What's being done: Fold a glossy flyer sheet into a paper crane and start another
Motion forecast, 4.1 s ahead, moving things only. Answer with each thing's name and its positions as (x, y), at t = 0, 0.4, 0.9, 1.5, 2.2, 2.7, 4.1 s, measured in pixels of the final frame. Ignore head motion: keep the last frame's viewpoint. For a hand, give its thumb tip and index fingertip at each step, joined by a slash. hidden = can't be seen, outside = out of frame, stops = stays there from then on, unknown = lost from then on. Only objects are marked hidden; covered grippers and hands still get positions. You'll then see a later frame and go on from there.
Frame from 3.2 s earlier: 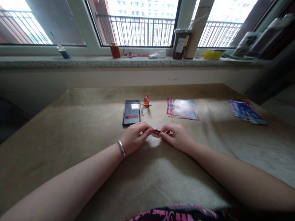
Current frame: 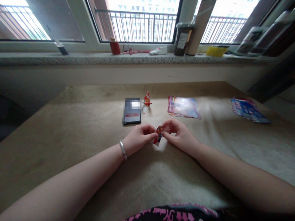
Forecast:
white and red flyer-paper crane: (158, 135) (158, 136) (159, 136) (158, 134) (158, 132) (157, 131) (154, 129)
right hand: (161, 134)/(162, 129) (159, 135)/(163, 132) (161, 136)/(163, 134) (162, 135)/(162, 133) (164, 135)/(162, 136) (164, 133)/(161, 134) (160, 135)/(161, 137)

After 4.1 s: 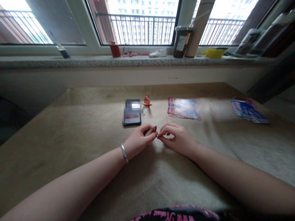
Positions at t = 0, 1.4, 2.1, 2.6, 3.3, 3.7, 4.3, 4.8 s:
white and red flyer-paper crane: (153, 131) (157, 130) (160, 134) (160, 133) (159, 128) stops
left hand: (159, 134)/(155, 135) (159, 135)/(157, 127) (159, 135)/(159, 132) (157, 132)/(153, 129) (156, 132)/(159, 130) (158, 133)/(157, 131) (157, 132)/(158, 133) (154, 127)/(150, 130)
right hand: (160, 137)/(160, 139) (162, 135)/(160, 134) (163, 131)/(162, 134) (160, 134)/(162, 133) (161, 130)/(161, 132) (161, 131)/(161, 132) (162, 131)/(163, 134) (165, 128)/(171, 128)

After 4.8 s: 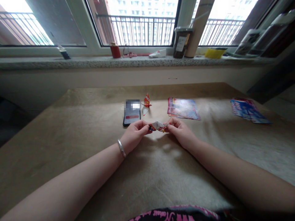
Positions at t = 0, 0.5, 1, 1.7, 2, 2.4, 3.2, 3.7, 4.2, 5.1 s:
left hand: (153, 126)/(149, 129) (156, 132)/(156, 133) (157, 133)/(156, 129) (154, 130)/(152, 131) (154, 131)/(154, 131) (155, 129)/(155, 130) (156, 130)/(153, 135) (155, 128)/(153, 131) (155, 130)/(154, 133) (155, 127)/(152, 131)
right hand: (164, 127)/(170, 127) (162, 129)/(163, 128) (160, 132)/(161, 134) (161, 128)/(165, 131) (159, 131)/(160, 132) (159, 133)/(162, 135) (158, 132)/(162, 135) (160, 128)/(162, 131) (158, 131)/(161, 134) (163, 128)/(165, 130)

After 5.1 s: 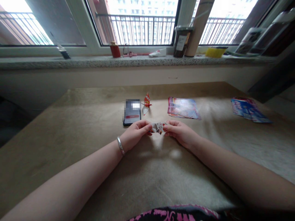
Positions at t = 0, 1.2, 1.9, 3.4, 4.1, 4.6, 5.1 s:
white and red flyer-paper crane: (158, 128) (159, 129) (159, 129) (159, 124) (159, 119) (159, 120) (161, 119)
left hand: (155, 126)/(152, 131) (155, 130)/(150, 133) (155, 130)/(150, 132) (149, 121)/(148, 127) (145, 117)/(144, 126) (154, 124)/(153, 130) (154, 130)/(155, 135)
right hand: (163, 128)/(166, 130) (163, 129)/(167, 132) (164, 129)/(166, 130) (164, 120)/(162, 124) (172, 111)/(174, 121) (164, 124)/(166, 120) (166, 118)/(169, 120)

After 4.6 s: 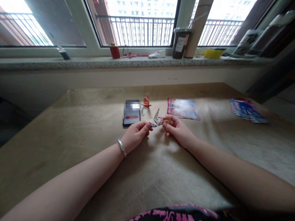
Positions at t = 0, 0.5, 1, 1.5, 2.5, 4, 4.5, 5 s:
white and red flyer-paper crane: (157, 121) (160, 120) (158, 106) (151, 103) stops
glossy pink flyer sheet: (183, 108) (183, 108) (183, 108) (183, 108) (184, 107) (176, 117) (164, 129) (163, 138)
left hand: (153, 125)/(152, 131) (153, 130)/(154, 135) (152, 136)/(154, 137) (150, 136)/(153, 137) (151, 138)/(153, 137) (153, 137)/(155, 138) (153, 137)/(158, 137) (154, 140)/(159, 133)
right hand: (162, 125)/(164, 121) (165, 119)/(167, 121) (161, 105)/(164, 106) (153, 105)/(156, 101) (178, 117)/(178, 111) (173, 127)/(171, 127) (170, 140)/(168, 145) (177, 145)/(175, 149)

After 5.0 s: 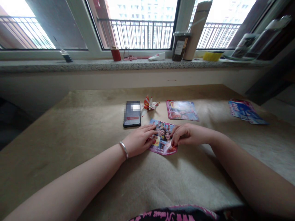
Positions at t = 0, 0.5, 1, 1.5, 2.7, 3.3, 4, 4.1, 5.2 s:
glossy pink flyer sheet: (163, 137) (163, 145) (162, 145) (162, 145) (159, 143) stops
left hand: (154, 140)/(159, 134) (155, 145)/(162, 142) (157, 143)/(164, 140) (156, 143)/(162, 141) (154, 140)/(149, 141) stops
right hand: (176, 144)/(174, 148) (172, 138)/(170, 140) (166, 133)/(166, 135) (170, 140)/(167, 138) (166, 136)/(158, 132) (164, 135)/(157, 132) (163, 134)/(156, 131) (163, 134)/(156, 131) (163, 140)/(161, 141)

